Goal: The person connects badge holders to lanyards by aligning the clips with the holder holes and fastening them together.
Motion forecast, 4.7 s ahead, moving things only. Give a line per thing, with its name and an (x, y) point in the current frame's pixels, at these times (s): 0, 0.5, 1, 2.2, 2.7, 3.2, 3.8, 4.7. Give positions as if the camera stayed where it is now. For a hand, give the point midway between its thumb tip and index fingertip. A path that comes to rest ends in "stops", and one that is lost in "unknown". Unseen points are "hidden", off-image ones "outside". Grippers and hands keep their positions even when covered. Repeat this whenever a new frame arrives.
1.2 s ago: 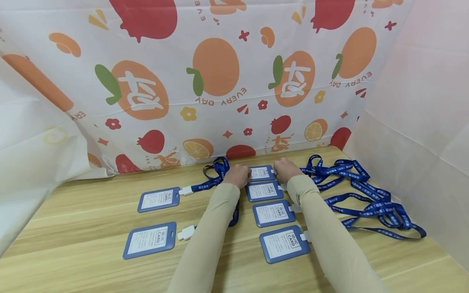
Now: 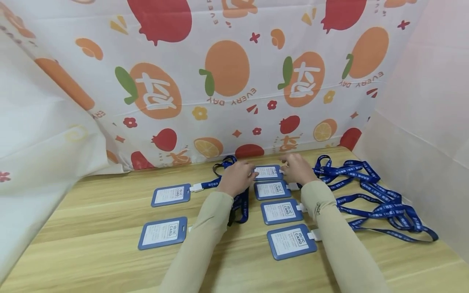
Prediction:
left hand: (245, 171) (221, 182) (185, 202) (151, 208) (154, 215) (158, 228) (157, 234) (158, 234)
right hand: (268, 164) (272, 167) (277, 176) (280, 183) (253, 183) (220, 184) (184, 195) (182, 230)

